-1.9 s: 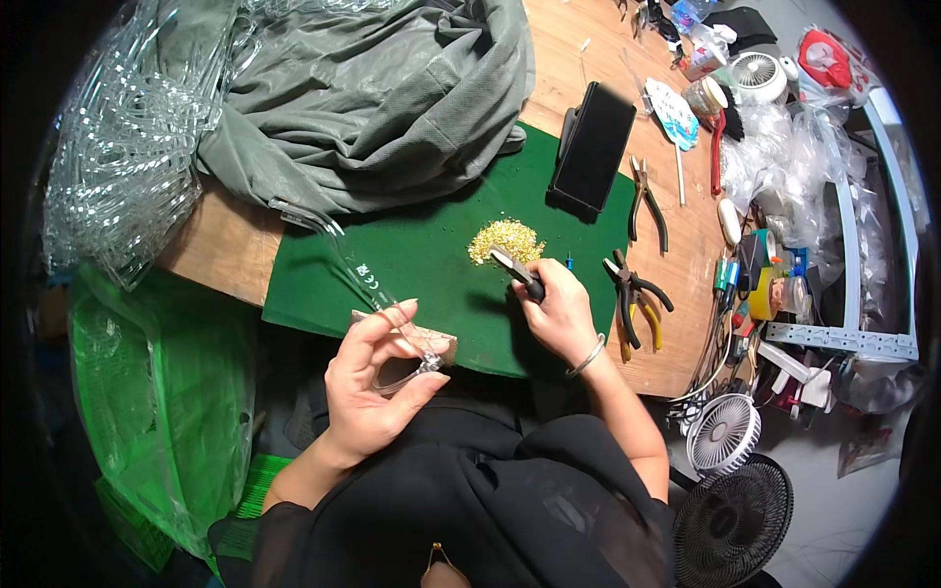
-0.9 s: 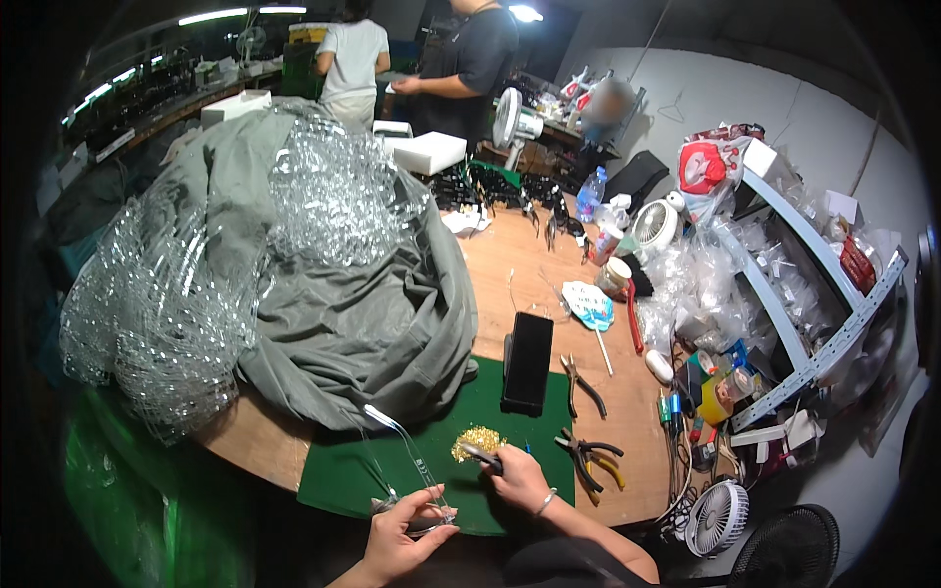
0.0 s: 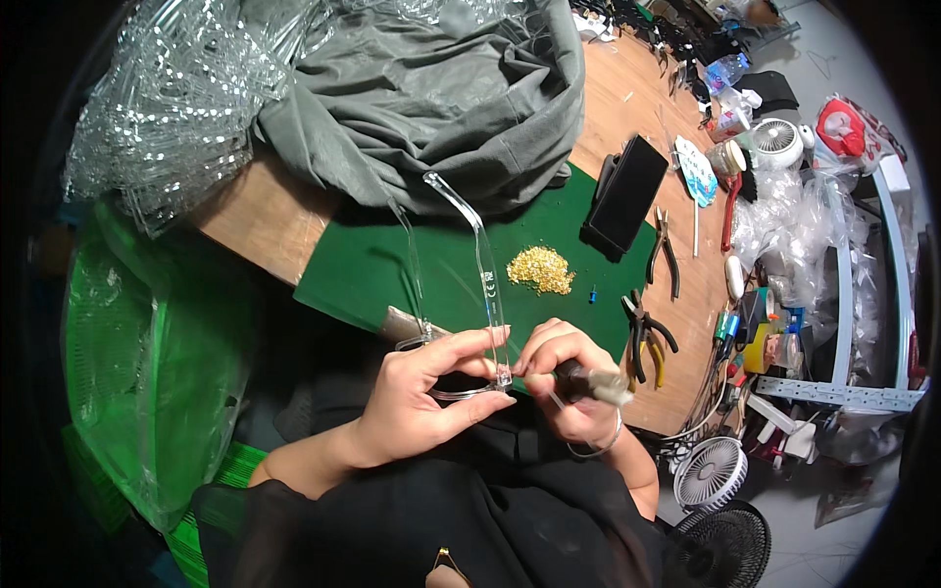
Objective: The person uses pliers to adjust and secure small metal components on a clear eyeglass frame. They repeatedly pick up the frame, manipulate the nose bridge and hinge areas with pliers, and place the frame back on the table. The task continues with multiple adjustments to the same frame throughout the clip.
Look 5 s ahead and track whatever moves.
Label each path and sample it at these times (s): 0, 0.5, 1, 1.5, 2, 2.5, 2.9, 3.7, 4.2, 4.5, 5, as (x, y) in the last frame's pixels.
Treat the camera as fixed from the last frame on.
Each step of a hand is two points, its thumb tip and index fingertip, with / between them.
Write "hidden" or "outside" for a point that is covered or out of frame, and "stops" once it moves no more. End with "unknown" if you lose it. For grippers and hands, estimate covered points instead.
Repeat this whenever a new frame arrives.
black-handled pliers with white jaws: (585, 382) (584, 419) (590, 432) (595, 433) (576, 401) (526, 427) (526, 421) (528, 413) (520, 331) (533, 288) (528, 293)
clear eyeglass frame: (454, 329) (463, 356) (468, 366) (470, 371) (459, 370) (458, 369) (467, 367) (470, 353) (431, 334) (450, 331) (447, 332)
left hand: (502, 405)/(501, 329) (507, 426)/(509, 353) (508, 437)/(516, 364) (508, 447)/(520, 374) (489, 440)/(502, 371) (490, 438)/(503, 370) (489, 437)/(503, 364) (492, 423)/(507, 352) (470, 416)/(463, 341) (483, 411)/(474, 347) (483, 411)/(476, 349)
right hand: (516, 375)/(530, 369) (508, 400)/(524, 392) (513, 414)/(527, 401) (512, 427)/(527, 412) (537, 414)/(541, 390) (518, 450)/(533, 432) (517, 443)/(545, 429) (519, 435)/(536, 417) (527, 346)/(538, 297) (534, 302)/(540, 290) (527, 308)/(535, 299)

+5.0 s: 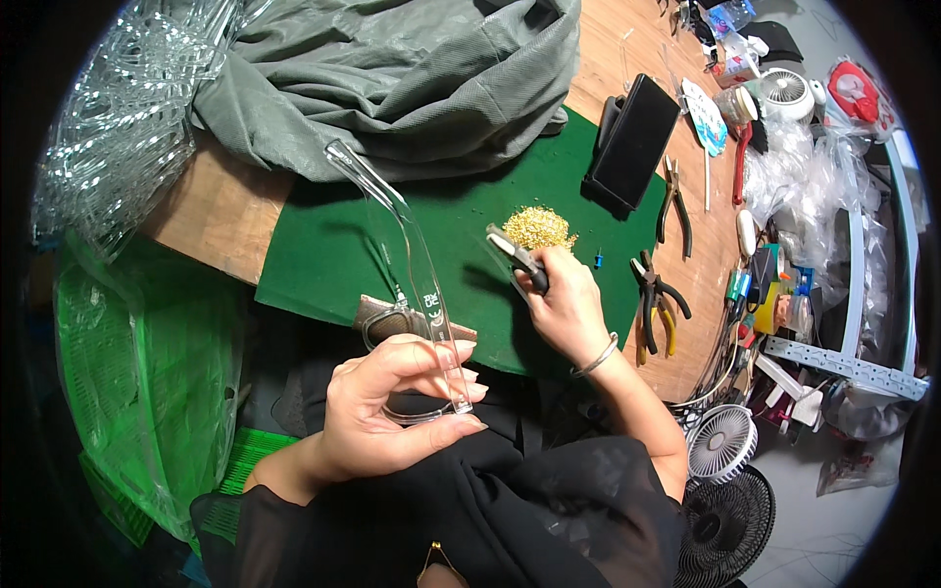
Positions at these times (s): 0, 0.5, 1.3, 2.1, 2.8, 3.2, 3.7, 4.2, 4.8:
black-handled pliers with white jaws: (522, 262) (538, 254) (614, 434) (555, 399) (533, 421) (540, 325) (565, 301) (573, 311) (590, 367)
clear eyeglass frame: (421, 338) (437, 337) (446, 380) (448, 384) (475, 387) (485, 375) (474, 364) (242, 215) (265, 241)
left hand: (472, 427)/(457, 360) (501, 409)/(489, 326) (527, 440)/(531, 357) (500, 448)/(514, 366) (495, 449)/(514, 370) (489, 451)/(506, 355) (468, 422)/(495, 326) (330, 230)/(322, 204) (371, 21)/(359, 3)
right hand: (521, 279)/(530, 268) (531, 273)/(535, 259) (518, 425)/(533, 403) (530, 428)/(528, 407) (531, 444)/(562, 425) (522, 352)/(531, 335) (537, 328)/(539, 316) (545, 335)/(549, 321) (557, 355)/(563, 347)

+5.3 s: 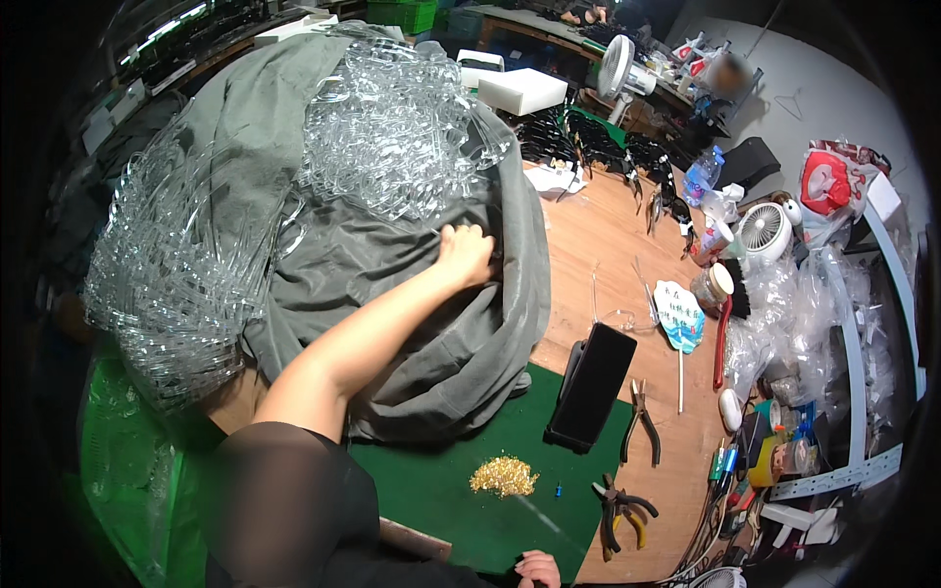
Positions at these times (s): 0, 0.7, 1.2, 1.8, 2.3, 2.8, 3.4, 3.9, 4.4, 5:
black-handled pliers with white jaws: (551, 566) (559, 566) (479, 529) (506, 489) (499, 503) (521, 507) outside outside outside outside
clear eyeglass frame: hidden (449, 307) (369, 540) (391, 547) (392, 546) (407, 546) (419, 561) stops
left hand: (489, 264)/(484, 247) (404, 314)/(424, 293) outside/(402, 554) (416, 585)/(409, 520) (420, 583)/(414, 522) outside/(437, 524) outside/(465, 551) outside/(471, 557) stops
right hand: (514, 569)/(523, 565) (531, 555)/(532, 553) (503, 542)/(497, 505) (504, 500)/(514, 491) (498, 509)/(503, 502) (500, 513)/(507, 510) outside outside stops

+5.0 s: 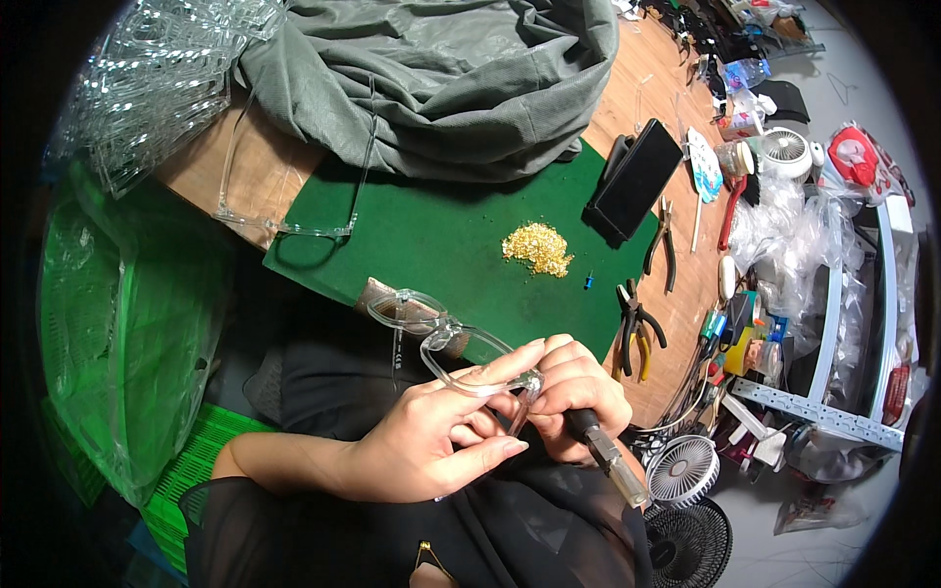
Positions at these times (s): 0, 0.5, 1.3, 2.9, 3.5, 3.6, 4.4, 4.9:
black-handled pliers with white jaws: (601, 450) (608, 445) (544, 413) (526, 408) (529, 273) (526, 272) (600, 436) (603, 429)
clear eyeglass frame: (451, 340) (452, 344) (456, 353) (467, 365) (421, 335) (435, 338) (456, 359) (451, 358)
left hand: (505, 455)/(528, 343) (507, 459)/(521, 342) (493, 444)/(509, 342) (502, 425)/(502, 334) (463, 423)/(462, 301) (479, 429)/(483, 314) (514, 442)/(520, 344) (509, 453)/(525, 355)
right hand: (513, 416)/(534, 403) (513, 425)/(532, 408) (518, 443)/(512, 429) (513, 445)/(534, 445) (527, 289)/(538, 281) (523, 287)/(535, 281) (514, 397)/(534, 390) (517, 419)/(531, 399)

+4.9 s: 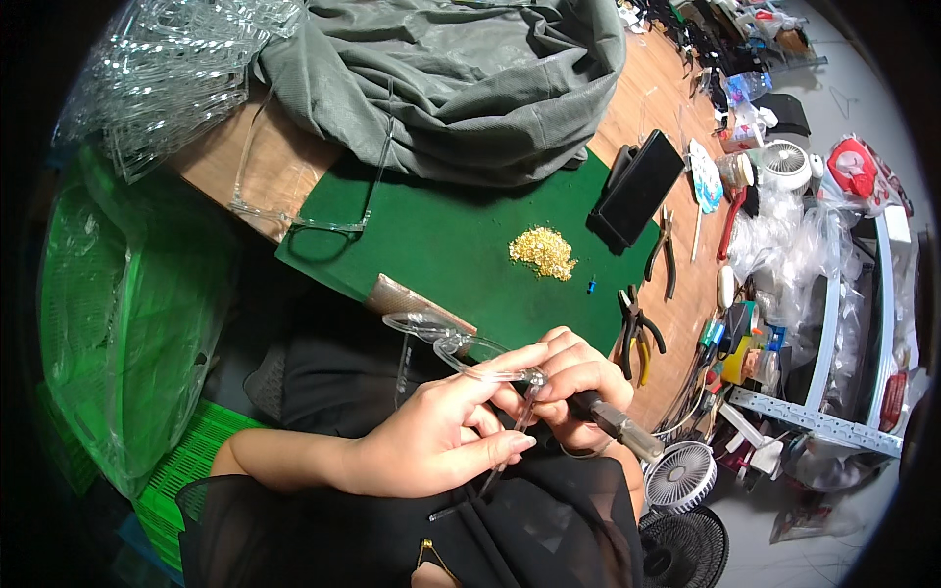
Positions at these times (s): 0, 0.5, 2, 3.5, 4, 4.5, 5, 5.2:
black-handled pliers with white jaws: (610, 422) (613, 435) (605, 446) (535, 421) (524, 424) (527, 348) (526, 350) (515, 314)
clear eyeglass frame: (463, 351) (473, 359) (460, 354) (464, 348) (467, 352) (467, 361) (466, 321) (472, 287)
left hand: (518, 446)/(535, 352) (519, 451)/(542, 360) (511, 458)/(535, 358) (496, 437)/(517, 348) (497, 441)/(513, 360) (492, 424)/(508, 337) (482, 445)/(515, 389) (500, 415)/(538, 366)
right hand: (528, 412)/(541, 393) (530, 415)/(547, 399) (521, 419)/(543, 403) (518, 443)/(522, 418) (518, 443)/(550, 433) (513, 368)/(525, 349) (516, 367)/(525, 347) (520, 330)/(530, 296)

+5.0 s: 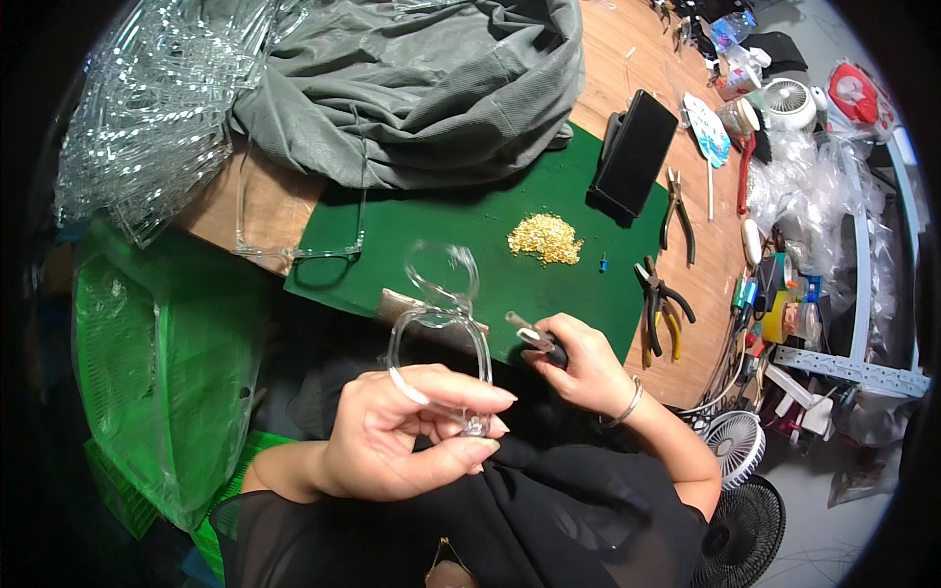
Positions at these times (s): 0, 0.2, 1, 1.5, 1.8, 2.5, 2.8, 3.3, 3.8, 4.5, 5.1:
black-handled pliers with white jaws: (540, 341) (523, 306) (526, 258) (576, 288) (561, 379) (608, 438) (605, 431) (609, 432) (610, 432) (605, 429) (600, 415)
clear eyeglass frame: (444, 326) (447, 291) (435, 251) (465, 259) (462, 255) (493, 280) (493, 282) (487, 282) (492, 284) (513, 287) (502, 289)
left hand: (477, 445)/(501, 387) (497, 413)/(523, 361) (462, 367)/(428, 265) (496, 391)/(440, 252) (490, 387)/(436, 251) (512, 406)/(461, 282) (512, 407)/(461, 285) (518, 410)/(459, 286) (516, 417)/(464, 282) (519, 416)/(484, 287) (519, 426)/(457, 281)
right hand: (531, 359)/(537, 339) (532, 322)/(535, 286) (531, 275)/(543, 269) (543, 297)/(554, 290) (510, 380)/(517, 368) (513, 418)/(536, 398) (511, 417)/(532, 396) (515, 410)/(531, 397) (514, 417)/(534, 403) (513, 418)/(537, 400) (543, 396)/(552, 374)

